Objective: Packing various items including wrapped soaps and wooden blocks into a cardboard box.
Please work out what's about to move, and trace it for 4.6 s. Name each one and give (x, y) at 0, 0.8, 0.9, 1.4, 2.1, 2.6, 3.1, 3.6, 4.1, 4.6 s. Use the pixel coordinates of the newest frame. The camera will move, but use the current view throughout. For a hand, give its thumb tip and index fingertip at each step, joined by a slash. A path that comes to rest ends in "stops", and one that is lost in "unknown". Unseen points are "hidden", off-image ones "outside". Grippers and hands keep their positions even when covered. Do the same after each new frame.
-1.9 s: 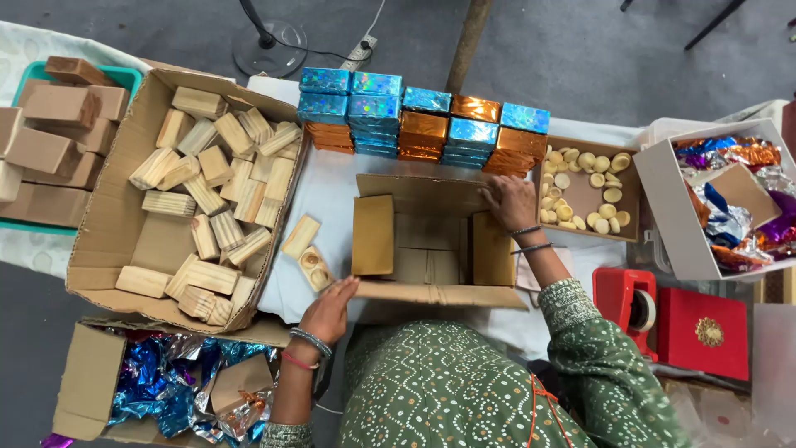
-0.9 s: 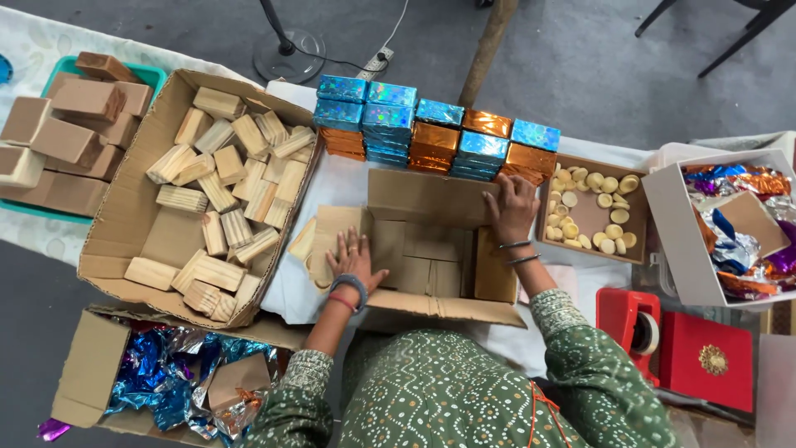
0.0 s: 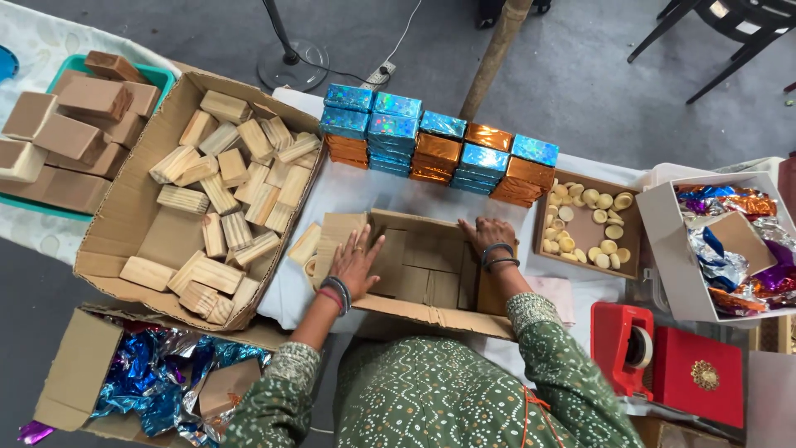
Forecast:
left hand: (378, 276)/(381, 235) (396, 255)/(396, 208) (395, 255)/(395, 209) (395, 249)/(398, 208) (394, 231)/(388, 202) (391, 226)/(388, 205) (389, 221)/(384, 203) (378, 214)/(384, 215) (370, 205)/(382, 209) (378, 208)/(386, 207)
right hand: (461, 223)/(479, 230) (456, 273)/(457, 259) (467, 279)/(468, 264) (549, 285)/(550, 254) (508, 268)/(512, 262) (484, 282)/(494, 255) (447, 310)/(457, 301) (495, 267)/(499, 251) (461, 181)/(469, 153) (401, 151)/(396, 121)

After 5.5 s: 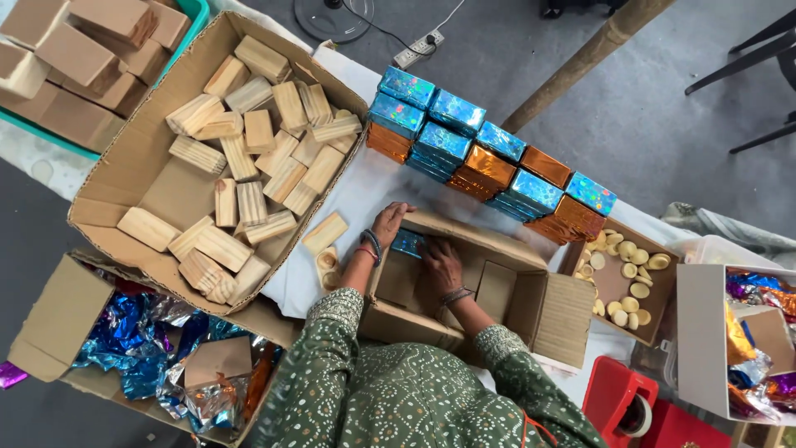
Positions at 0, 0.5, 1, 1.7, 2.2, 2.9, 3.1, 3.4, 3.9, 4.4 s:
small open cardboard box: (458, 289) (462, 288) (453, 279) (458, 283) (459, 282) (464, 277) stops
blue foil-wrapped soap: (458, 112) (458, 112) (455, 111) (409, 268) (407, 260) (415, 263) stops
blue foil-wrapped soap: (443, 142) (443, 142) (443, 142) (443, 142) (443, 142) (449, 133) (447, 132) (441, 142) (404, 281) (406, 286)
right hand: (424, 259)/(417, 243) (428, 261)/(424, 244) (463, 133)/(471, 95) (425, 285)/(418, 256) (420, 279)/(418, 262) (454, 161)/(467, 130) (454, 155)/(461, 123) (449, 167)/(460, 135) (414, 301)/(411, 274) (421, 296)/(429, 281)

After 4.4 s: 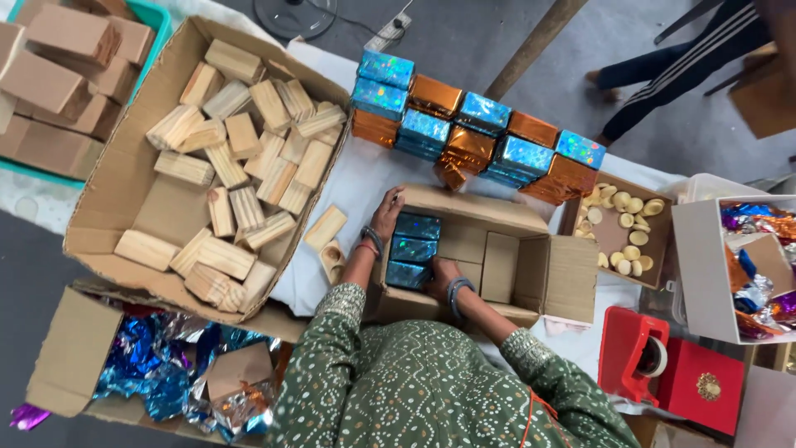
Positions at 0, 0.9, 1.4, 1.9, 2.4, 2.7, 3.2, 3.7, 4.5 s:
orange foil-wrapped soap: (453, 175) (487, 225) (461, 240) stops
blue foil-wrapped soap: (379, 98) (379, 98) (379, 98) (379, 98) (379, 98) (379, 98) (402, 125) (470, 264) (412, 226)
left hand: (402, 197)/(402, 187) (401, 200)/(402, 190) (403, 202)/(402, 191) (401, 202)/(400, 191) (404, 200)/(403, 190) (403, 198)/(403, 186) (401, 200)/(401, 190) (400, 200)/(400, 188) (412, 213)/(400, 187)
right hand: (424, 283)/(430, 267) (510, 232)/(516, 219) (478, 241)/(476, 239) (474, 246)/(487, 243) (394, 125)/(410, 97) (387, 117)/(407, 96) (414, 146)/(431, 121) (483, 280)/(493, 254) (426, 240)/(428, 218)

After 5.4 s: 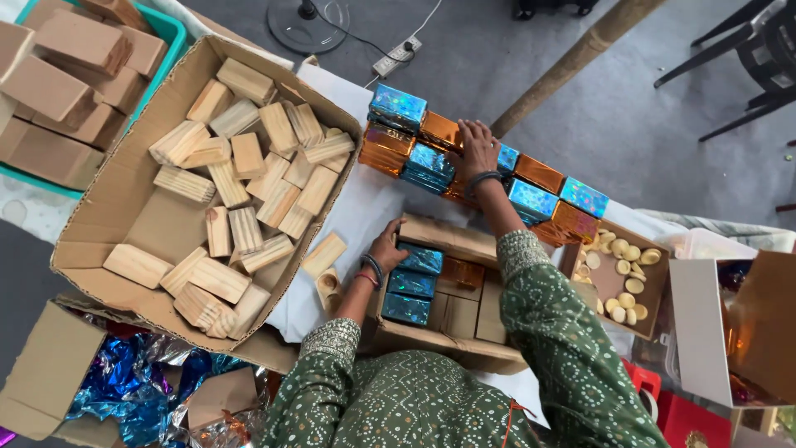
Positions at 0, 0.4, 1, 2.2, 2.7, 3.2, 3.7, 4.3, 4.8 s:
blue foil-wrapped soap: (398, 105) (398, 104) (448, 270) (416, 277) stops
orange foil-wrapped soap: (388, 138) (388, 138) (388, 138) (388, 134) (392, 150) (479, 284) (460, 287) stops
blue foil-wrapped soap: (430, 162) (430, 162) (430, 162) (430, 162) (430, 162) (430, 162) (430, 162) (415, 192) (448, 282)
right hand: (448, 154)/(461, 119) (408, 130)/(422, 86) (461, 294)/(462, 261) (403, 158)/(409, 128) (413, 172)/(414, 146) (488, 305)/(498, 280) (467, 302)/(472, 282) (427, 199)/(447, 197) (476, 288)/(476, 284)

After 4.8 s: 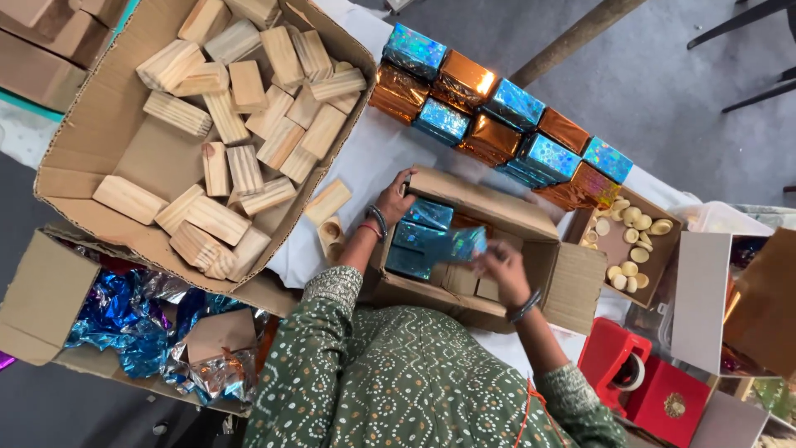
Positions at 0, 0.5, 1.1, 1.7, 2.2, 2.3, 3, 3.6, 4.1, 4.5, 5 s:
blue foil-wrapped soap: (458, 245) (411, 262) stops
blue foil-wrapped soap: (415, 49) (415, 49) (415, 49) (410, 19) (437, 214) (428, 212) (433, 212) (442, 209) stops
blue foil-wrapped soap: hidden hidden hidden (409, 56) (409, 56) (409, 56) (409, 56) (406, 54) (438, 109) (420, 233) (427, 233)
left hand: (413, 196)/(414, 169) (414, 192)/(413, 166) (415, 194)/(418, 167) (417, 195)/(417, 168) (409, 178)/(416, 168) (407, 177)/(415, 167) (431, 202)/(419, 168) (438, 201)/(425, 167) (433, 199)/(423, 164) (430, 199)/(420, 165) (435, 204)/(422, 165)
right hand: (480, 252)/(479, 247) (423, 271)/(438, 280) (421, 118)/(426, 94) (413, 54)/(431, 10) (446, 235)/(456, 202) (438, 234)/(442, 202) (444, 177)/(449, 161) (420, 66)/(411, 33) (449, 140)/(458, 98) (433, 255)/(428, 231) (430, 250)/(429, 226)

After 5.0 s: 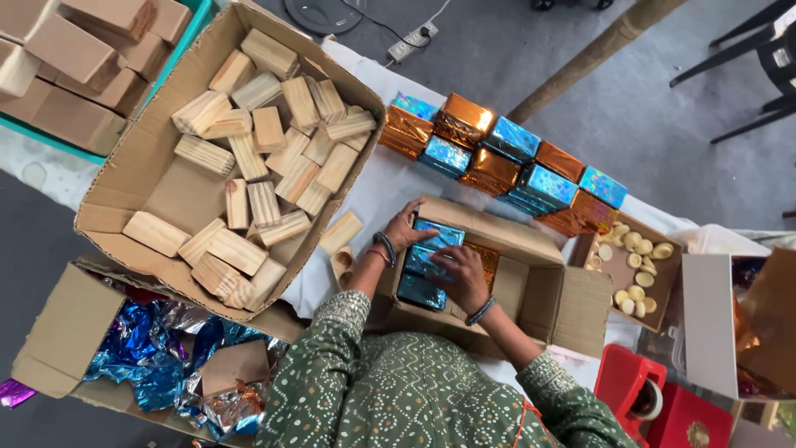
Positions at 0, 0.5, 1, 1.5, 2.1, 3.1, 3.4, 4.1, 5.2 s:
orange foil-wrapped soap: (407, 128) (398, 121) (486, 223) (458, 294) stops
orange foil-wrapped soap: hidden hidden (397, 130) (397, 130) (397, 130) (397, 130) (390, 127) (487, 213) (499, 264)
right hand: (431, 278)/(429, 255) (409, 137)/(412, 104) (487, 241)/(497, 211) (464, 312)/(472, 288) (465, 305)/(474, 293) (418, 157)/(416, 144) (401, 133)/(403, 119) (494, 230)/(501, 202) (515, 272)/(511, 254)

